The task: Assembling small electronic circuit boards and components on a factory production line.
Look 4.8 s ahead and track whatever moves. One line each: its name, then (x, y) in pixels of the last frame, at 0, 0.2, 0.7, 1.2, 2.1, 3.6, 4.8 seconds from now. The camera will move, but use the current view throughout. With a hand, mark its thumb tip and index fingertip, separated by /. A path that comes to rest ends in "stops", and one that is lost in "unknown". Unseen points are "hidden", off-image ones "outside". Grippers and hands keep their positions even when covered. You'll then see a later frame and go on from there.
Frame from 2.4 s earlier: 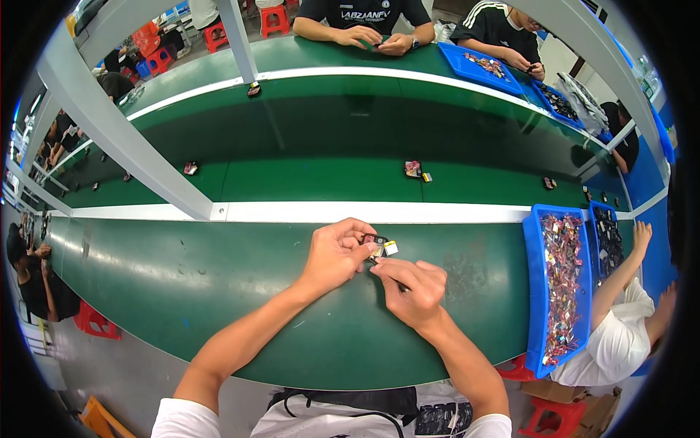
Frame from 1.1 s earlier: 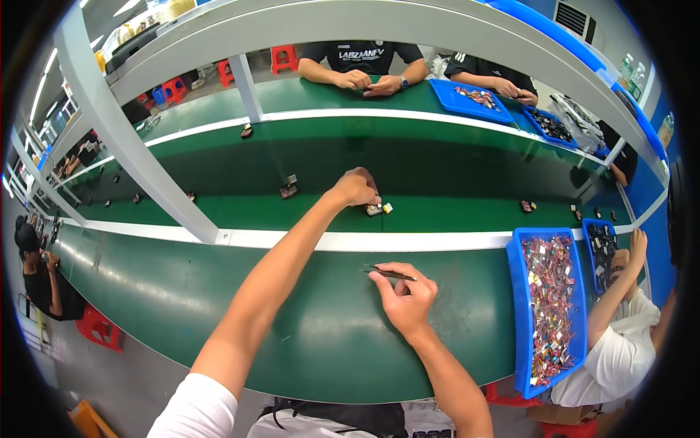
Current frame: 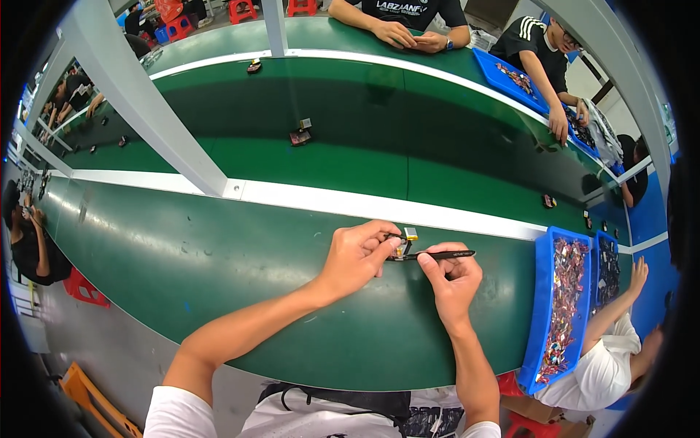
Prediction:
black tweezers: (440, 255) (440, 255) (440, 254) (442, 257) (438, 269) (433, 271) (420, 269)
right hand: (423, 255)/(432, 251) (422, 255)/(431, 250) (424, 254)/(430, 249) (424, 258)/(431, 253) (417, 265)/(425, 262) (413, 267)/(421, 263) (406, 262)/(413, 261)

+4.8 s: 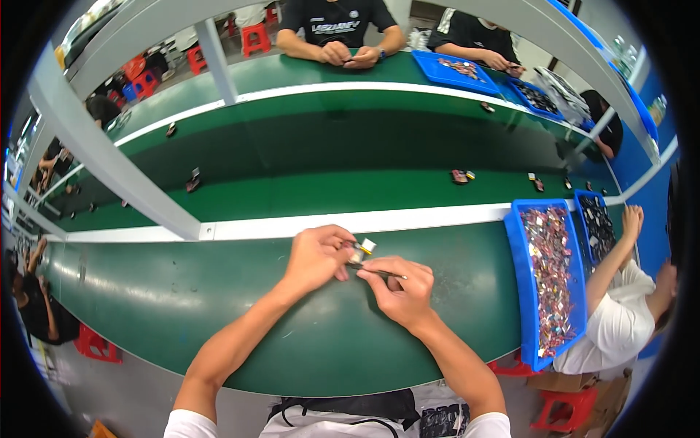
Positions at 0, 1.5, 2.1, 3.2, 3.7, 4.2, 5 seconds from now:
black tweezers: (381, 273) (379, 260) (407, 251) (396, 256) stops
black circuit module with battery: (357, 254) (251, 182) stops
black circuit module with battery: (460, 176) (390, 192) (344, 256) (352, 260) stops
left hand: (348, 248)/(351, 241) (376, 185)/(371, 188) (343, 247)/(342, 246) (354, 255)/(354, 249) stops
right hand: (367, 269)/(372, 266) (367, 261)/(380, 264) (389, 254)/(397, 247) (381, 262)/(386, 256) stops

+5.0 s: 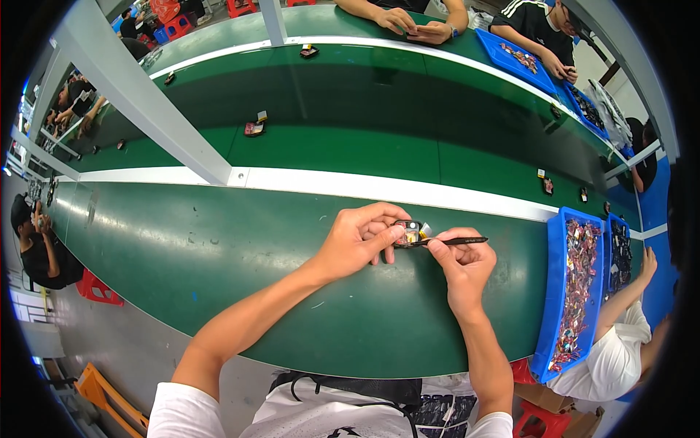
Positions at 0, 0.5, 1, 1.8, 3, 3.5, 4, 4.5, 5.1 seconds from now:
black tweezers: (450, 241) (446, 252) (442, 256) (439, 256) (428, 249) (433, 239) (422, 238) (419, 228) (426, 225)
black circuit module with battery: (409, 234) (407, 239) (406, 238) (405, 240) (377, 202) (330, 104) (296, 124) stops
black circuit module with battery: (546, 184) (546, 184) (546, 184) (546, 184) (546, 184) (546, 184) (491, 169) (480, 150) (385, 193)
left hand: (401, 229)/(406, 222) (395, 229)/(405, 224) (396, 227)/(406, 224) (395, 225)/(405, 225) (380, 199)/(381, 189) (353, 107)/(349, 98) (500, 172)/(482, 172) (481, 154)/(470, 156) (362, 182)/(361, 187)
right hand: (431, 243)/(438, 237) (423, 248)/(431, 247) (421, 251)/(428, 250) (416, 252)/(424, 250) (417, 242)/(424, 243) (419, 229)/(427, 230) (411, 232)/(420, 228) (412, 228)/(422, 226) (414, 223)/(424, 219)

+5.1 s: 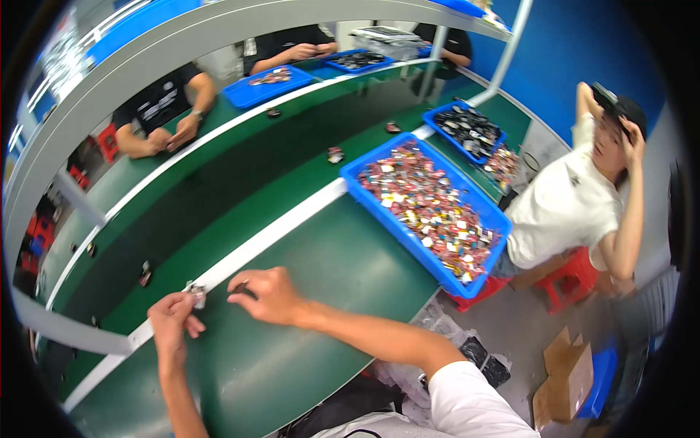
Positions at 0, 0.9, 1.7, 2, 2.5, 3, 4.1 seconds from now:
black tweezers: (243, 290) (268, 283) (269, 278) (270, 279) (270, 279) (271, 279) (292, 258)
black circuit module with battery: (195, 295) (210, 314) (210, 316) (212, 315) (213, 316) (215, 318) (223, 309)
left hand: (188, 296)/(195, 297) (232, 299)/(234, 296) (236, 301)/(236, 297) (237, 300)/(237, 296) (237, 301)/(239, 298) (238, 303)/(240, 300) (250, 297)/(249, 286)
right hand: (234, 296)/(238, 288) (260, 292)/(261, 285) (260, 287)/(262, 279) (262, 289)/(262, 282) (262, 290)/(264, 282) (263, 293)/(263, 285) (283, 261)/(287, 259)

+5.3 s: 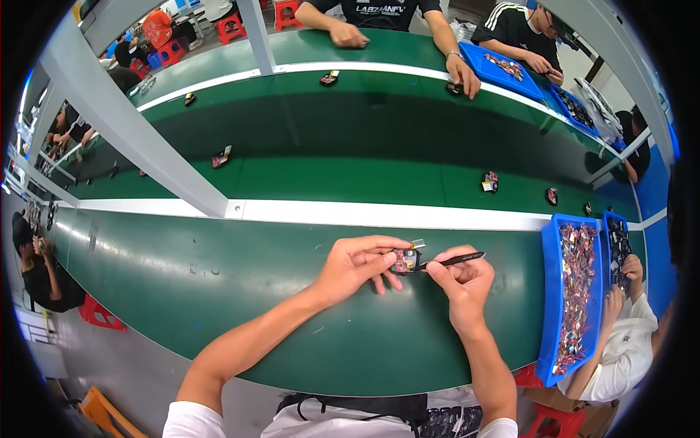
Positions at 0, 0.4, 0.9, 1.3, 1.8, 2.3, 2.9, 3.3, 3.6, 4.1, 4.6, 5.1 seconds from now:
black tweezers: (452, 261) (448, 274) (447, 280) (447, 273) (449, 273) (460, 277) (474, 284) (477, 292) (481, 292) (487, 275) (472, 266) (468, 265)
black circuit module with battery: (405, 260) (405, 259) (405, 261) (409, 262) (416, 259) (435, 260) (455, 261) (464, 263) (472, 265) (463, 234) (391, 134) (287, 162)
black circuit module with battery: (490, 182) (490, 182) (490, 182) (490, 182) (490, 182) (490, 182) (490, 182) (490, 182) (490, 182) (490, 182) (490, 182) (494, 199)
left hand: (392, 257)/(406, 245) (392, 253)/(407, 245) (393, 253)/(409, 246) (400, 259)/(410, 248) (405, 255)/(414, 245) (418, 256)/(426, 246) (438, 264)/(441, 250) (446, 263)/(449, 251) (451, 262)/(455, 253) (426, 231)/(426, 218) (382, 140)/(372, 131) (428, 178)/(429, 171)
right hand: (430, 264)/(437, 258) (423, 271)/(431, 270) (421, 274)/(428, 274) (426, 272)/(434, 270) (430, 272)/(438, 268) (439, 275)/(447, 271) (451, 278)/(459, 278) (457, 280)/(462, 283) (462, 282)/(468, 284) (470, 271)/(481, 268) (461, 264)/(471, 262) (456, 266)/(464, 262)

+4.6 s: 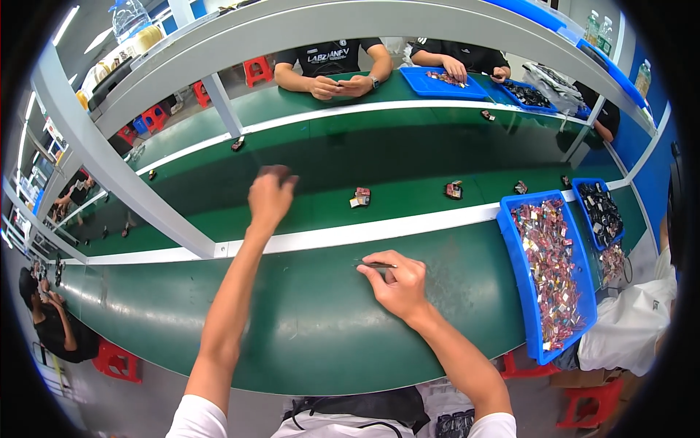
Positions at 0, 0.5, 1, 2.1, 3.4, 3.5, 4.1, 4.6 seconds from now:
black circuit module with battery: (280, 175) (212, 210) stops
black circuit module with battery: (361, 197) (349, 202) (313, 223) (331, 267) stops
left hand: (296, 180)/(289, 175) (350, 201)/(352, 195) (309, 216)/(311, 214) (335, 266)/(337, 259) (339, 269)/(342, 261) stops

